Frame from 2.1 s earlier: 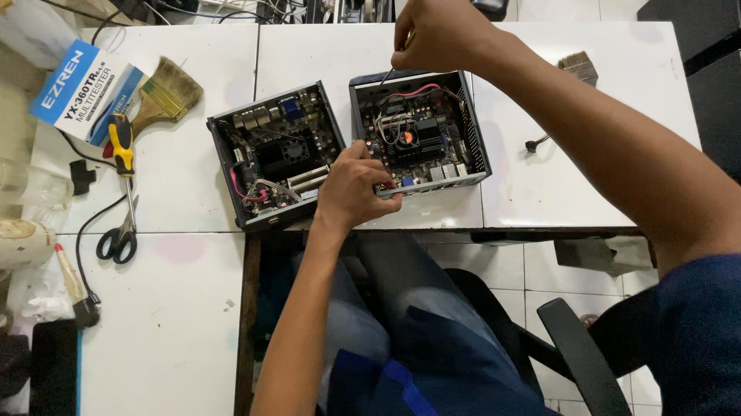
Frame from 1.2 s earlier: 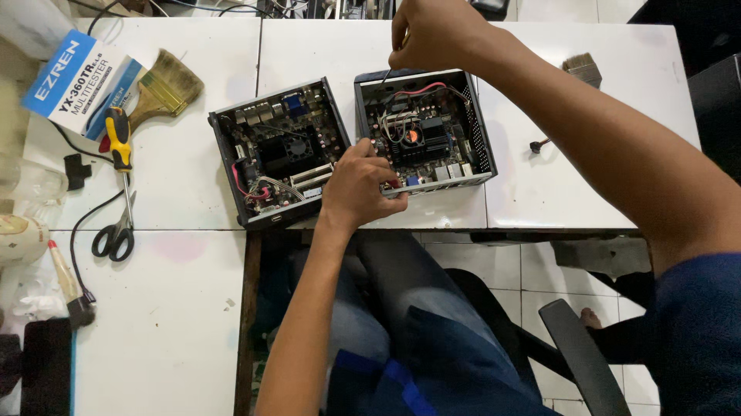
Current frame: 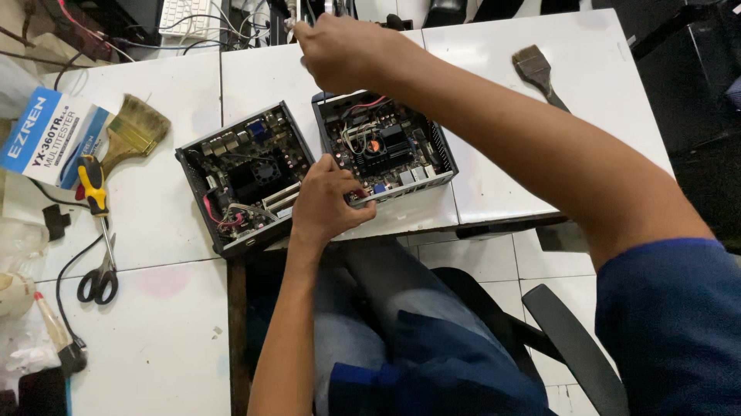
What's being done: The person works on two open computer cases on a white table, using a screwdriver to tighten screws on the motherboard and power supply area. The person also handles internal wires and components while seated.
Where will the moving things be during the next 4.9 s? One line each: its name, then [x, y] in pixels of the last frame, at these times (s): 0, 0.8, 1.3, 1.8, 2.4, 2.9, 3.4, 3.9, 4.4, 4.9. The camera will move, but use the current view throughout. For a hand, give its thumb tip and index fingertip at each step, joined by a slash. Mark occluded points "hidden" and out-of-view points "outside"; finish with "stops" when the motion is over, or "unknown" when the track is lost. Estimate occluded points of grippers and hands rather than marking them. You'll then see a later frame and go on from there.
right hand: [311, 56]/[311, 45] [318, 57]/[322, 76] [328, 57]/[329, 71] [313, 66]/[297, 63] [318, 57]/[318, 58] [322, 79]/[327, 85] [286, 95]/[294, 90] [291, 72]/[298, 58] [317, 68]/[291, 46] [306, 81]/[305, 69]

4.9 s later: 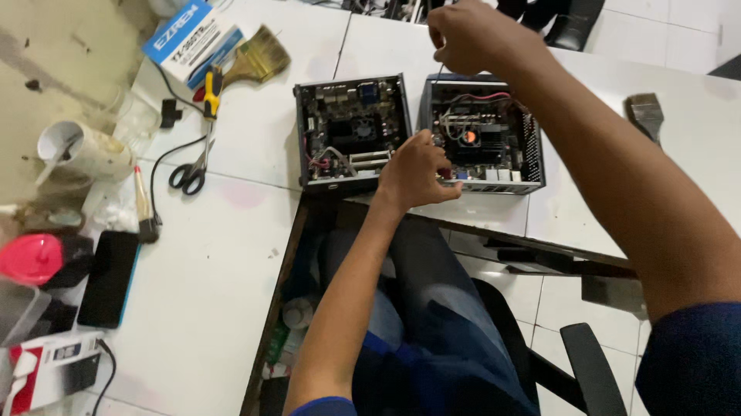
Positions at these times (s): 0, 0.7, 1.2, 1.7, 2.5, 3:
open computer case with orange-centred fan: [482, 134] [432, 127] [387, 129] [387, 129] [387, 127] [395, 125]
open computer case with black fan: [353, 133] [306, 159] [254, 180] [251, 180] [249, 171] [279, 155]
thin screwdriver: [441, 62] [395, 60] [349, 69] [331, 76] hidden hidden
left hand: [461, 184]/[440, 181] [422, 180]/[404, 176] [379, 186]/[359, 182] [379, 183]/[363, 182] [380, 195]/[353, 135] [382, 195]/[381, 165]
right hand: [437, 57]/[440, 47] [390, 62]/[393, 55] [356, 63]/[351, 64] [349, 62]/[327, 65] [344, 66]/[337, 68] [360, 61]/[360, 69]

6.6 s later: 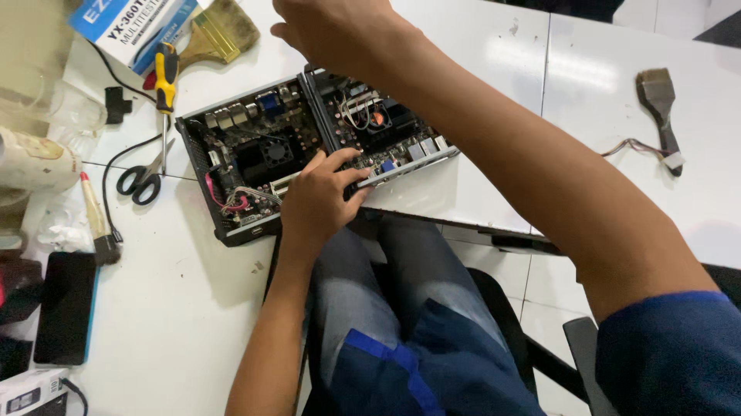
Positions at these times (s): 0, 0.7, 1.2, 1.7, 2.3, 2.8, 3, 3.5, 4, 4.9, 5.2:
thin screwdriver: hidden hidden hidden hidden [312, 51] [316, 38] [316, 35] [317, 38] hidden hidden hidden
right hand: [274, 25]/[324, 28] [278, 29]/[305, 20] [279, 21]/[308, 26] [284, 29]/[317, 27] [292, 36]/[313, 17] [314, 42]/[319, 37] [317, 41]/[320, 35] [309, 51]/[327, 42] [291, 27]/[295, 21] [286, 37]/[324, 34] [293, 42]/[315, 37]

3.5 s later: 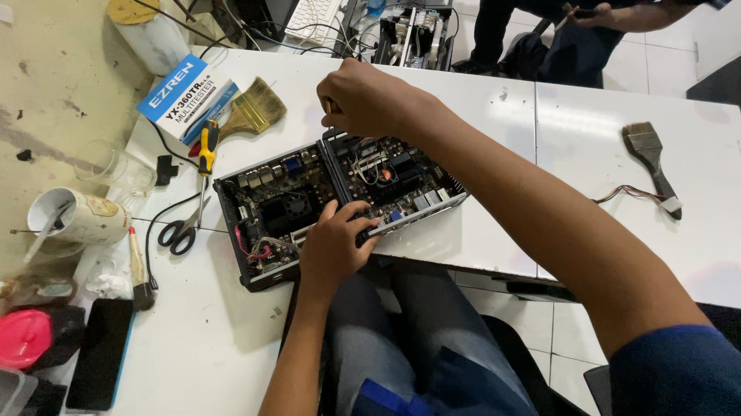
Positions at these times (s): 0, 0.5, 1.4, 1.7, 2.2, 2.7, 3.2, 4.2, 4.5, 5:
right hand: [325, 124]/[339, 117] [310, 109]/[314, 103] [306, 115]/[337, 111] [312, 118]/[330, 114] [309, 106]/[321, 101] [313, 106]/[347, 116] [341, 122]/[338, 119] [338, 100]/[345, 97] [327, 113]/[330, 111] [315, 108]/[320, 99]

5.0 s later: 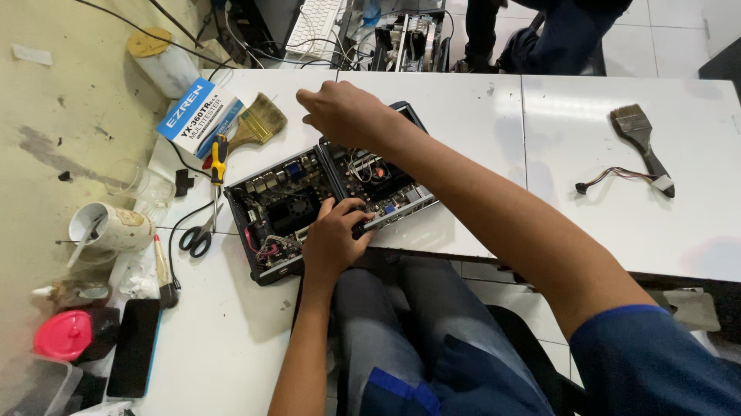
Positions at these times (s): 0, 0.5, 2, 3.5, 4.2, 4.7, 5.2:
right hand: [306, 118]/[312, 110] [315, 123]/[320, 118] [302, 125]/[310, 114] [313, 115]/[329, 110] [336, 114]/[331, 119] [315, 117]/[307, 107] [312, 111]/[305, 104]

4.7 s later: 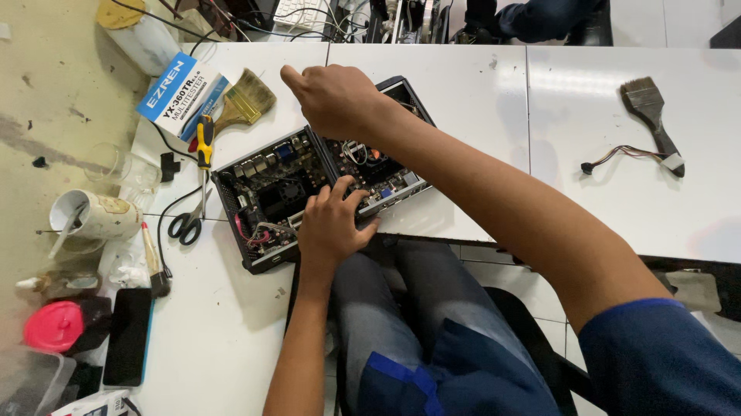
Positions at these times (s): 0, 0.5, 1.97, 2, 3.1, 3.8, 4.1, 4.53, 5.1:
right hand: [305, 94]/[296, 82] [301, 87]/[293, 79] [290, 74]/[277, 64] [293, 76]/[276, 57] [320, 81]/[312, 80] [298, 69]/[297, 69] [292, 72]/[301, 85] [285, 72]/[289, 77] [296, 59]/[283, 63]

